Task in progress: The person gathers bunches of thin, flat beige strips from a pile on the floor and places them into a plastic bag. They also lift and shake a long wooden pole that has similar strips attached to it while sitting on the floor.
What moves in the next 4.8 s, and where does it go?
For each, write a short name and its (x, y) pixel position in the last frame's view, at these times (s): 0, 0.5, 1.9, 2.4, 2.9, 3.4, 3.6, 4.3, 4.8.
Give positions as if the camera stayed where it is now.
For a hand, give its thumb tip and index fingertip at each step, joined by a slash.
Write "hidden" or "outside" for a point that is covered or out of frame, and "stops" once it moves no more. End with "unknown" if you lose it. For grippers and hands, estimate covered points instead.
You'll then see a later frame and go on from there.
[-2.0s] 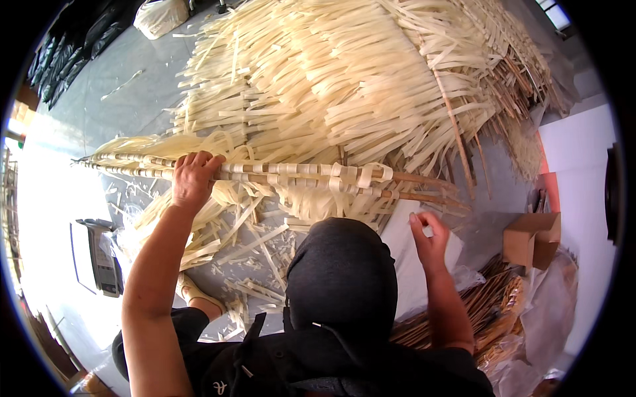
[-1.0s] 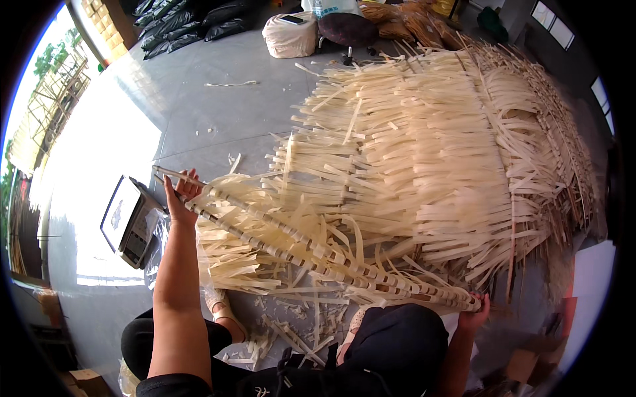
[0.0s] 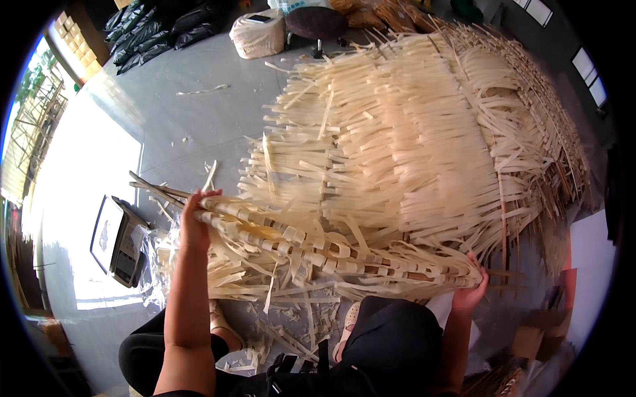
long wooden pole: (323, 265) (335, 266) (332, 270) (327, 259) (324, 225) (329, 244) (328, 234) (305, 216) (335, 228)
long wooden pole: (328, 250) (337, 254) (333, 263) (328, 251) (324, 219) (329, 235) (329, 228) (304, 214) (333, 219)
large bunch of beige strips: (323, 253) (347, 254) (341, 249) (336, 240) (322, 217) (325, 226) (327, 223) (299, 226) (316, 215)
left hand: (196, 194)/(211, 196) (201, 207)/(216, 205) (214, 210)/(224, 200) (224, 199)/(237, 192) (216, 178)/(227, 174) (227, 201)/(237, 190) (235, 195)/(246, 187) (242, 146)/(245, 156) (350, 246)/(357, 222)
right hand: (483, 271)/(473, 256) (476, 262)/(471, 252) (459, 271)/(458, 257) (445, 264)/(440, 252) (434, 224)/(429, 210) (444, 240)/(437, 227) (428, 235)/(420, 226) (377, 234)/(350, 235) (377, 257)/(383, 252)

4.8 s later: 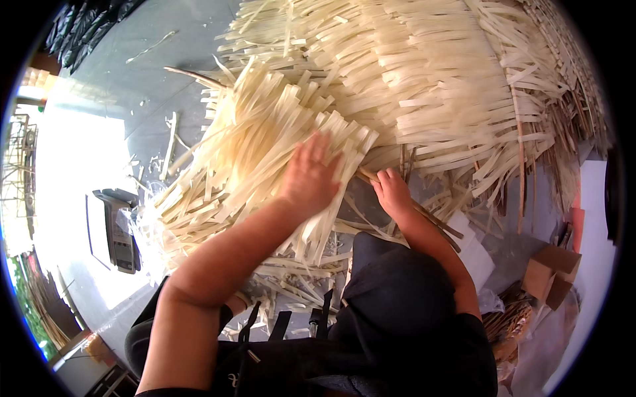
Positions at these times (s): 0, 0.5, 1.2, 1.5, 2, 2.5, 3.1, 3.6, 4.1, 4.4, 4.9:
long wooden pole: (323, 151) (343, 173) (357, 173) (416, 204) (425, 212) (425, 302) (443, 345) hidden hidden hidden hidden
long wooden pole: (318, 142) (336, 152) stops
large bunch of beige strips: (278, 149) (264, 149) (267, 152) (264, 149) (272, 157) stops
left hand: (335, 177)/(339, 146) (341, 185)/(344, 177) (332, 180)/(337, 174) (312, 170)/(319, 162) (377, 252)/(381, 236) (445, 378)/(444, 366) (410, 376)/(417, 354) (260, 212)/(264, 203) (280, 211)/(275, 198) (281, 219)/(279, 214) (291, 236)/(288, 228)
right hand: (373, 183)/(379, 177) (409, 232)/(404, 239) (452, 265)/(454, 255) (492, 275)/(497, 274) (519, 270)/(525, 266) (462, 336)/(464, 327) (450, 355)/(450, 353) (464, 232)/(460, 224) (297, 190)/(299, 194) (305, 200)/(304, 201) (300, 227)/(303, 230)

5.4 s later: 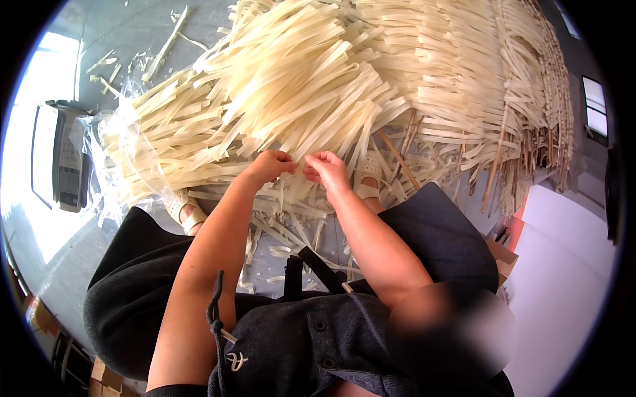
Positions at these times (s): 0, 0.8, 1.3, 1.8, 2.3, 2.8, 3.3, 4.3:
left hand: (297, 166)/(294, 169) (303, 173)/(295, 166) (307, 175)/(298, 169) (310, 157)/(302, 161) (317, 143)/(300, 145) (340, 116)/(338, 117) (341, 123)/(335, 120) (322, 134)/(330, 116)
right hand: (310, 156)/(312, 159) (311, 155)/(317, 158) (323, 161)/(327, 163) (320, 178)/(312, 173) (343, 108)/(348, 104) (346, 108)/(346, 111) (342, 115)/(342, 117) (350, 127)/(356, 131)

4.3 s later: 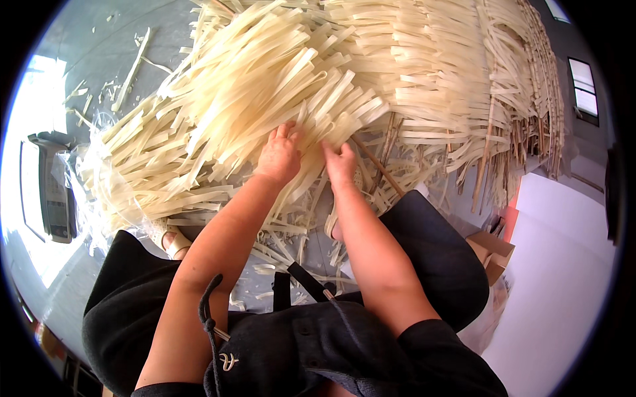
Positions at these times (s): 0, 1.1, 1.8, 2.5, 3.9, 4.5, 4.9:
long wooden pole: (330, 112) (322, 100) (331, 96) (364, 167) (454, 338) hidden hidden
large bunch of beige strips: (273, 94) (273, 94) (282, 84) (268, 85) (272, 111) stops
left hand: (295, 151)/(301, 130) (345, 169)/(360, 153) (360, 132)/(359, 130) (335, 124)/(336, 122) (436, 354)/(441, 348) (236, 200)/(234, 167) (195, 146)/(202, 114)
right hand: (325, 139)/(333, 142) (356, 153)/(365, 150) (398, 191)/(404, 188) (413, 236)/(416, 240) (451, 306)/(451, 311) (395, 343)/(395, 340) (397, 316)/(399, 313)

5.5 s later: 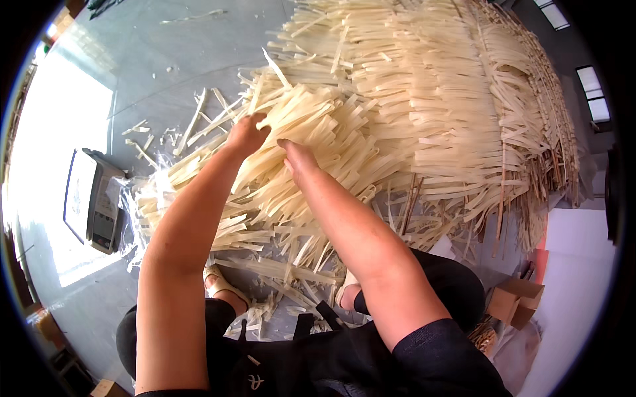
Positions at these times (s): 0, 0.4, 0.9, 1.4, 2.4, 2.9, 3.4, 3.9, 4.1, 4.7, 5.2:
large bunch of beige strips: (303, 144) (290, 149) (306, 144) (303, 76) (211, 214) (210, 217) (194, 220) (191, 217) (183, 222) (176, 231) (180, 230)
clear plastic bag: (144, 213) (144, 213) (144, 213) (144, 213) (145, 216) (129, 215) (124, 214) (137, 226) (140, 224) (162, 233) (162, 233)
left hand: (270, 128)/(264, 115) (295, 134)/(272, 120) (298, 163)/(282, 129) (283, 183)/(276, 128) (154, 225)/(156, 215) (163, 237)/(170, 227) (143, 243)/(151, 232) (165, 235)/(169, 230) (180, 235)/(183, 230) (122, 237)/(125, 233) (128, 242)/(136, 241)
right hand: (280, 139)/(283, 142) (298, 129)/(304, 144) (307, 140)/(315, 133) (277, 113)/(289, 68) (230, 215)/(221, 189) (223, 216)/(211, 195) (194, 226)/(178, 195) (232, 232)/(204, 190) (234, 224)/(205, 200) (205, 206)/(214, 187) (212, 233)/(222, 222)

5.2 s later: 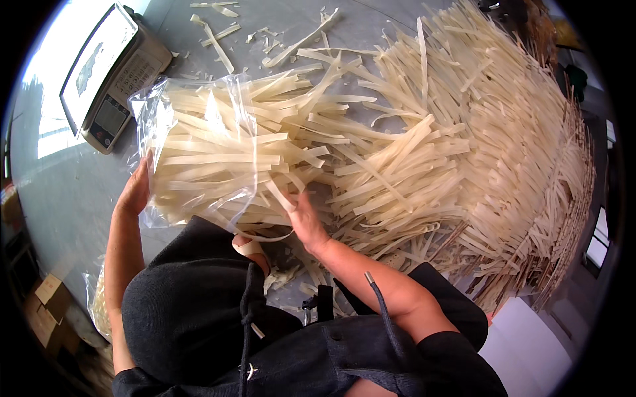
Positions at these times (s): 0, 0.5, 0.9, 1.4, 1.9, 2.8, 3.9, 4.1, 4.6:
large bunch of beige strips: (229, 164) (244, 148) stops
small bunch of beige strips: (397, 169) (397, 169) (397, 169) (427, 165) (464, 172) (427, 156) (415, 127) (391, 114) (257, 121)
clear plastic bag: (197, 154) (192, 138) (194, 128) (235, 121) (235, 121) (235, 121) (235, 121) (235, 121) (157, 123)
left hand: (144, 152)/(153, 149) (202, 106)/(196, 77) (223, 121)/(227, 98) (271, 126)/(282, 96) (406, 119)/(404, 106) (415, 134)/(415, 101) (383, 140)/(372, 125) (328, 164)/(339, 134) (186, 104)/(192, 89)
right hand: (285, 196)/(290, 179) (322, 93)/(312, 82) (391, 150)/(392, 138) (398, 158)/(396, 136) (497, 183)/(488, 174) (424, 156)/(420, 157) (384, 127)/(388, 113) (364, 136)/(365, 116) (293, 163)/(296, 128)

